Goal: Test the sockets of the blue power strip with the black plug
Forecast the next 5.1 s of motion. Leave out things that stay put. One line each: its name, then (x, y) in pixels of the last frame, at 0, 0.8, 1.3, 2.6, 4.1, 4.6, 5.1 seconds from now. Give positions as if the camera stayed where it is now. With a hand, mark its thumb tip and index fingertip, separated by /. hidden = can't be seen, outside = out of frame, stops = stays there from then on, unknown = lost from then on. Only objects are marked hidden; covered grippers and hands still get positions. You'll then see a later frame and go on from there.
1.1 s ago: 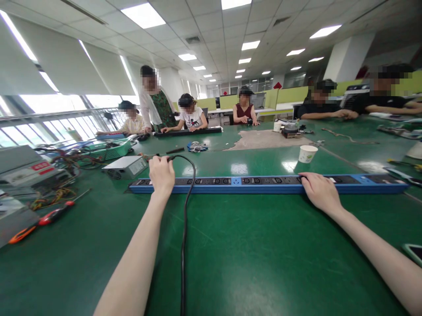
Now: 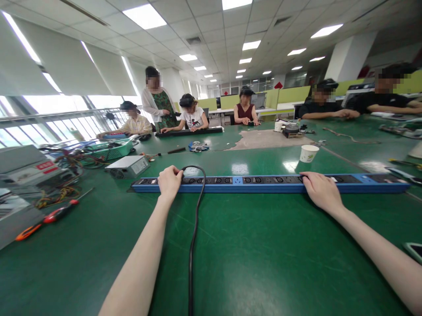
black plug with power cord: (178, 175) (181, 175) (179, 173) (206, 179) (229, 169) (235, 177) (239, 181)
left hand: (181, 171)/(179, 174) (183, 173)/(182, 175) (182, 170)/(181, 168) (203, 179)/(213, 180) (225, 173)/(235, 168) (232, 183)/(242, 177) (238, 184)/(242, 175)

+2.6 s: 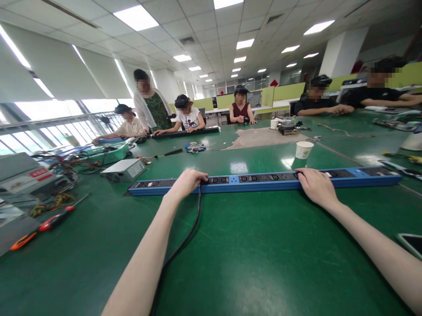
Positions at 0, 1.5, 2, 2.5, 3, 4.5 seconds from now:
black plug with power cord: (202, 180) (224, 168) (230, 176) (235, 180) (231, 161) (269, 177)
left hand: (199, 180)/(209, 180) (220, 173)/(229, 167) (228, 183)/(238, 176) (234, 183)/(238, 174) (227, 171)/(234, 158) (266, 178)/(272, 170)

